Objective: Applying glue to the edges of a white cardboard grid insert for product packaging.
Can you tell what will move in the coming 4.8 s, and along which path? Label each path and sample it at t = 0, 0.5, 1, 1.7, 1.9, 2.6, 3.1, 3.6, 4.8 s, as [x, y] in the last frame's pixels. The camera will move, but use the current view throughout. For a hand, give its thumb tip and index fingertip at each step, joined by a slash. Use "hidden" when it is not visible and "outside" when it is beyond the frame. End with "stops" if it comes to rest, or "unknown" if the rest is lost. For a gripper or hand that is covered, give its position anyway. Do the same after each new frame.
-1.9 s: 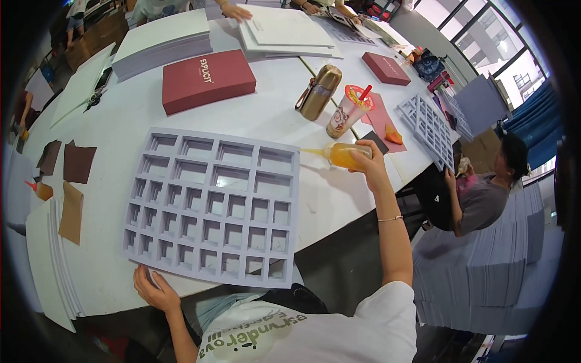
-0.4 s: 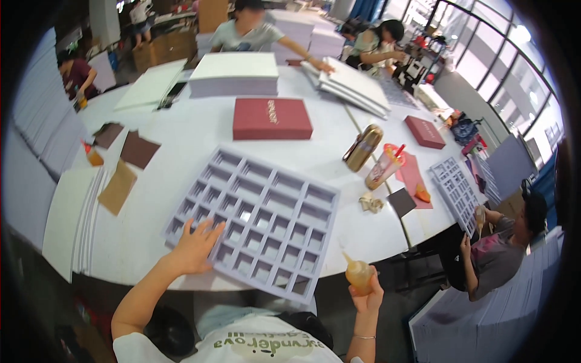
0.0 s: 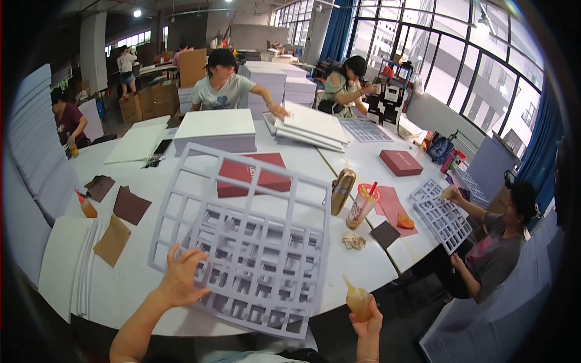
amber glue squeeze bottle: [359, 302] [345, 301] [339, 282] [341, 280] [340, 281] [340, 281] [341, 281] [340, 280] [336, 237]
white cardboard grid insert: [243, 227] [237, 178] stops
white cardboard grid insert: [254, 268] [254, 268] [246, 268] [245, 268] [245, 269] [245, 269] [246, 269] [245, 269] [264, 280]
left hand: [206, 293]/[205, 257] [223, 215]/[214, 184] [174, 286]/[161, 273] [170, 286]/[163, 276] [169, 287]/[162, 277] [168, 286]/[161, 277] [167, 286]/[161, 277] [168, 285]/[161, 276] [208, 342]/[203, 335]
right hand: [373, 302]/[370, 295] [360, 301]/[357, 296] [355, 285]/[346, 278] [355, 283]/[344, 275] [355, 283]/[343, 276] [356, 283]/[344, 276] [355, 284]/[344, 277] [355, 283]/[343, 275] [340, 235]/[349, 232]

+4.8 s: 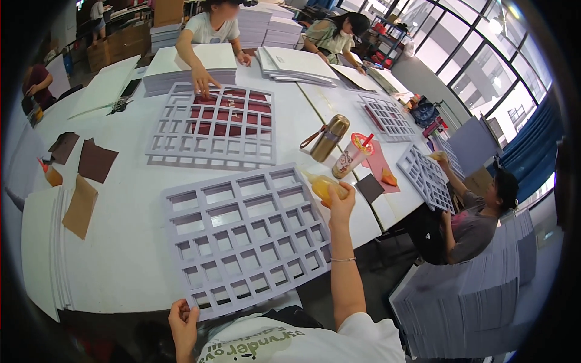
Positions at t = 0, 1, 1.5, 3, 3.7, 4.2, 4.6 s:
amber glue squeeze bottle: [325, 188] [295, 191] [235, 197] [313, 193] [210, 234] [331, 216] [347, 222]
white cardboard grid insert: [250, 236] [247, 238] [249, 236] [234, 213] [239, 214] stops
left hand: [195, 310]/[188, 303] [192, 306]/[181, 294] [198, 304]/[187, 292] [184, 272]/[190, 268] [189, 272]/[192, 266] [182, 273]/[188, 267] [178, 272]/[186, 267]
right hand: [330, 186]/[339, 183] [298, 191]/[310, 186] [238, 197]/[250, 189] [319, 192]/[328, 189] [217, 232]/[226, 220] [338, 216]/[346, 213] [352, 221]/[361, 218]

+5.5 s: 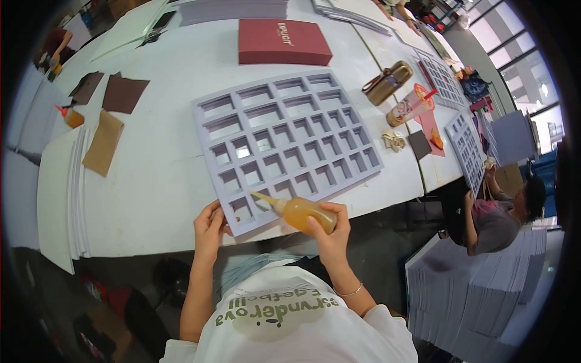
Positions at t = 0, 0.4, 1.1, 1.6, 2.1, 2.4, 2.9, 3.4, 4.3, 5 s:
amber glue squeeze bottle: [305, 214] [360, 198] [406, 203] [352, 233] [295, 237] [340, 198] [304, 142] [274, 96] [241, 98] [271, 108]
white cardboard grid insert: [285, 145] [285, 145] [285, 145] [285, 145] [286, 147] [279, 155] [268, 146] [251, 150] [260, 154] [260, 154]
left hand: [220, 209]/[225, 200] [219, 210]/[223, 202] [214, 207]/[220, 200] [218, 209]/[222, 201] [222, 208]/[218, 193] [186, 195]/[192, 179] [169, 208]/[166, 202] [198, 212]/[178, 201] [197, 215]/[178, 207] [179, 226]/[170, 219]
right hand: [309, 219]/[322, 207] [373, 201]/[378, 194] [410, 205]/[417, 203] [355, 237]/[367, 227] [305, 241]/[314, 226] [349, 203]/[357, 188] [315, 141]/[321, 131] [281, 92]/[291, 84] [243, 95]/[249, 82] [277, 105]/[284, 95]

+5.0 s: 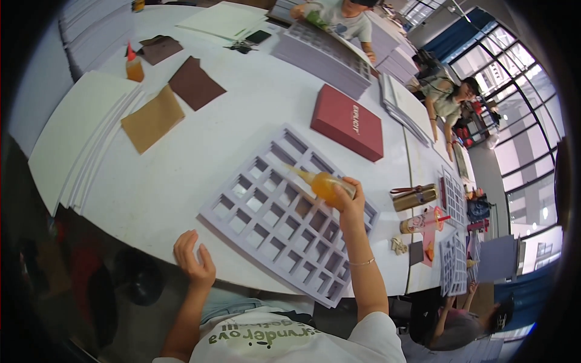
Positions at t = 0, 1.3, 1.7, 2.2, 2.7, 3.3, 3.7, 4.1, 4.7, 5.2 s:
amber glue squeeze bottle: [329, 186] [372, 198] [360, 217] [370, 232] [384, 228] [395, 248] [405, 232] [392, 268] [376, 307] [378, 274]
left hand: [200, 246]/[196, 236] [198, 244]/[198, 237] [195, 244]/[195, 236] [193, 242]/[194, 234] [193, 239]/[192, 232] [188, 237]/[187, 229] [185, 234]/[183, 226] [185, 234]/[183, 225] [187, 232]/[184, 222] [252, 261]/[271, 217]
right hand: [337, 187]/[343, 179] [376, 202]/[382, 197] [364, 217]/[370, 210] [378, 234]/[381, 225] [391, 230]/[394, 223] [400, 252]/[404, 245] [409, 233]/[414, 228] [397, 269]/[401, 262] [389, 312]/[388, 300] [387, 282]/[385, 269]

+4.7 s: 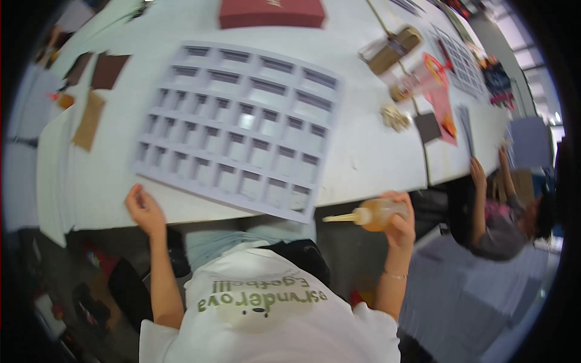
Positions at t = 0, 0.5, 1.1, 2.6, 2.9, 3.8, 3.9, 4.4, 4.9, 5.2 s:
amber glue squeeze bottle: [378, 214] [380, 165] [373, 161] [381, 130] [371, 93] [364, 86] [363, 88] [306, 91] [228, 93] [226, 94]
white cardboard grid insert: [238, 125] [245, 123] [242, 74] [250, 6] stops
stack of white cardboard grid inserts: hidden hidden [247, 122] [262, 136] [261, 133] stops
left hand: [143, 192]/[138, 185] [193, 193]/[182, 139] [195, 155]/[186, 107] [204, 213]/[190, 195] [201, 212]/[190, 197] [201, 215]/[192, 199] [201, 215]/[192, 199] [203, 214]/[194, 198] [204, 212]/[196, 198] [206, 213]/[199, 198]
right hand: [396, 220]/[396, 200] [394, 173]/[386, 155] [389, 168]/[380, 154] [396, 129]/[400, 125] [375, 91]/[387, 92] [365, 87]/[380, 87] [363, 89]/[379, 89] [309, 90]/[325, 86] [232, 93]/[247, 82] [235, 89]/[252, 81]

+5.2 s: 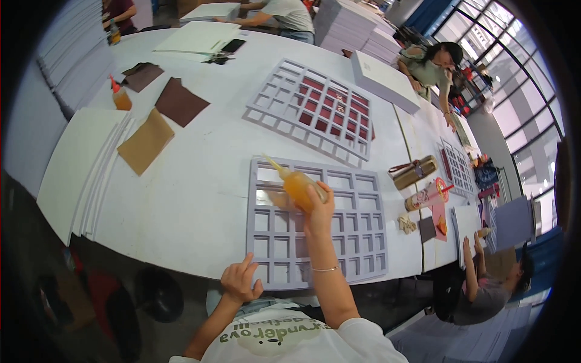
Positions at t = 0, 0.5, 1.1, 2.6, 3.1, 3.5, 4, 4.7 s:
amber glue squeeze bottle: [300, 188] [397, 244] [373, 244] [401, 265] [378, 266] [331, 269] [361, 270] [403, 283]
stack of white cardboard grid inserts: [318, 223] [318, 223] [318, 223] [322, 211] stops
left hand: [260, 279]/[255, 265] [252, 277]/[249, 263] [252, 277]/[248, 262] [271, 269]/[262, 246] [269, 272]/[260, 249] [267, 276]/[254, 252] [261, 277]/[245, 252] [250, 254]/[253, 249]
right hand: [313, 188]/[321, 183] [402, 245]/[408, 245] [378, 245]/[387, 243] [406, 267]/[412, 267] [382, 270]/[390, 268] [334, 273]/[346, 268] [370, 273]/[375, 269] [407, 283]/[413, 284]

